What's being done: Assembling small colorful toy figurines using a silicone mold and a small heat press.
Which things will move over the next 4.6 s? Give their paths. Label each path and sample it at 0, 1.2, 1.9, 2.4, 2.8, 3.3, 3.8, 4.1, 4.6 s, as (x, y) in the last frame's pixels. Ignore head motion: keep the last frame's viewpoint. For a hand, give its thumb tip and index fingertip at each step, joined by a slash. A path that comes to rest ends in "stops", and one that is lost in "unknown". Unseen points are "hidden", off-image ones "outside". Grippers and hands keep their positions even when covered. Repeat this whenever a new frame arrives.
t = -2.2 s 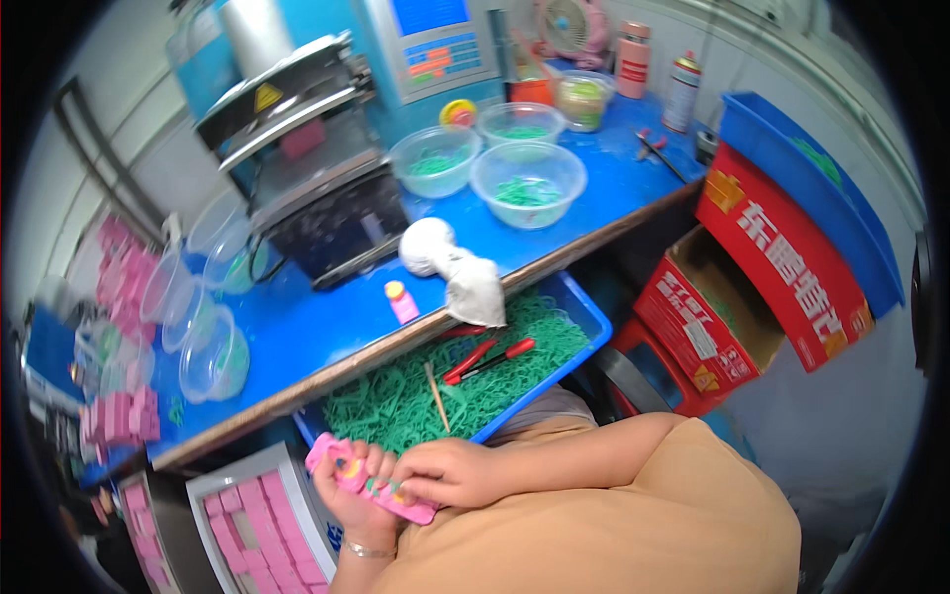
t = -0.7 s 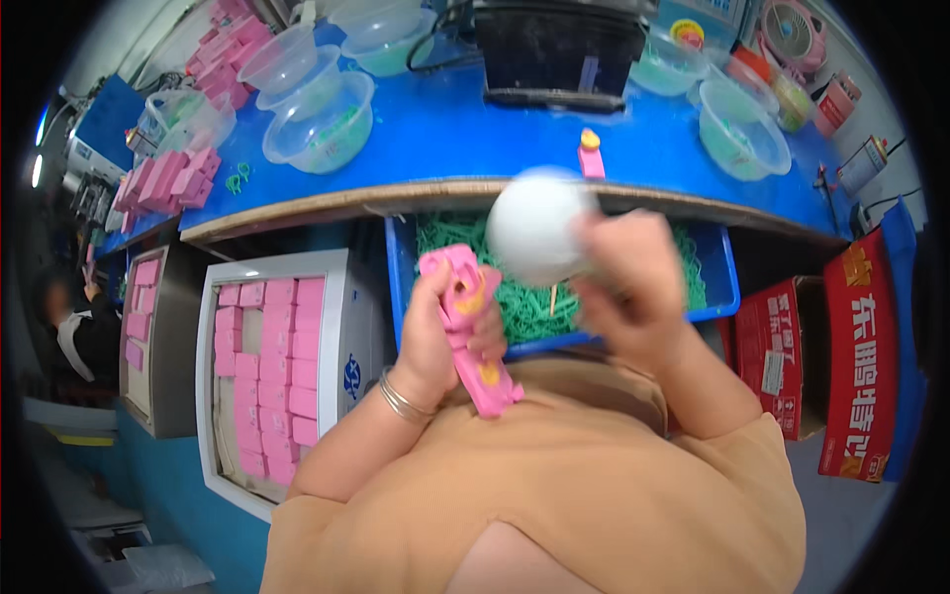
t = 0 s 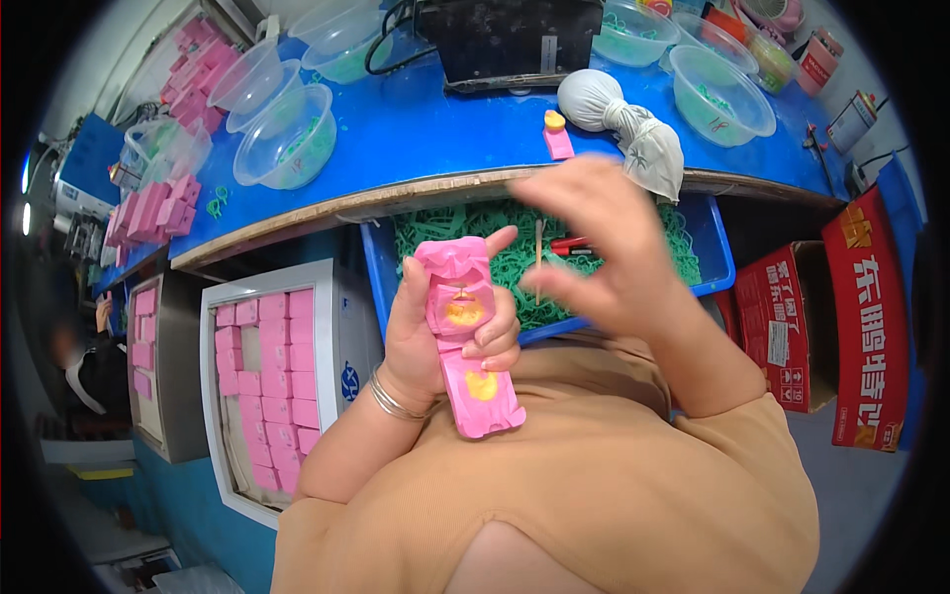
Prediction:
pink silicone mold: (468, 336) (491, 350) (478, 331) (495, 351) (510, 361) (505, 343) (489, 336) (488, 348) (486, 333)
small pink and yellow mold insert: (557, 135) (555, 135) (513, 255) (498, 324) hidden hidden hidden hidden hidden
left hand: (386, 250)/(511, 238) (483, 335)/(483, 301) (450, 331)/(445, 302) (463, 341)/(484, 301) (503, 361)/(498, 326) (517, 352)/(502, 320) (479, 312)/(460, 296) (469, 305)/(467, 285) (476, 324)/(469, 294)
right hand: (533, 264)/(531, 194) (548, 160)/(578, 143) (529, 259)/(529, 239) (516, 333)/(524, 312) (479, 318)/(517, 298) (475, 303)/(501, 289) (474, 343)/(453, 308) (476, 359)/(470, 343) (487, 333)/(487, 310)

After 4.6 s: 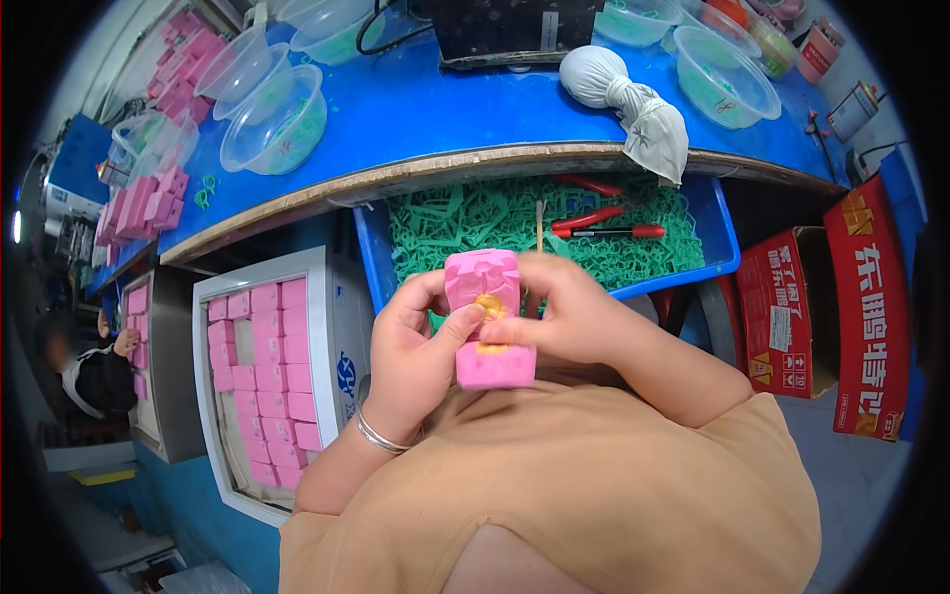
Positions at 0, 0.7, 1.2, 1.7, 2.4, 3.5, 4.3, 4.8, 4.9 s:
pink silicone mold: (488, 319) (497, 316) (467, 292) (481, 293) (492, 301) (362, 270) (421, 87) (503, 239) (502, 248)
pink silicone mold: hidden hidden hidden hidden hidden outside (461, 65) stops
clear acrylic plate: hidden hidden hidden hidden hidden outside (484, 242) (556, 249) (564, 252)
left hand: (477, 310)/(469, 279) (491, 325)/(478, 288) (447, 289)/(459, 246) (493, 310)/(478, 254) (518, 353)/(484, 247) (348, 266)/(374, 248) (450, 149)/(412, 47) (515, 308)/(516, 278) (514, 314)/(513, 291)
right hand: (489, 320)/(489, 295) (500, 305)/(502, 281) (505, 293)/(499, 252) (499, 298)/(505, 273) (514, 257)/(474, 247) outside (559, 278)/(497, 253) (549, 344)/(501, 287) (546, 345)/(499, 290)

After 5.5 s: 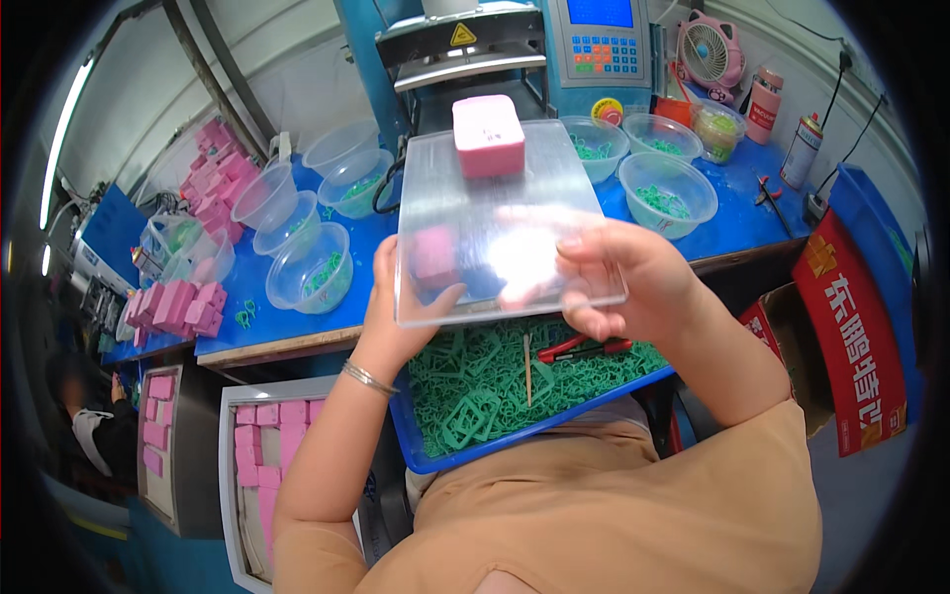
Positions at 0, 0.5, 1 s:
pink silicone mold: (487, 135) (480, 90) hidden
clear acrylic plate: (505, 223) (484, 130) (478, 118)
right hand: (569, 239)/(511, 229) (532, 126)/(507, 137) (524, 117)/(507, 143)

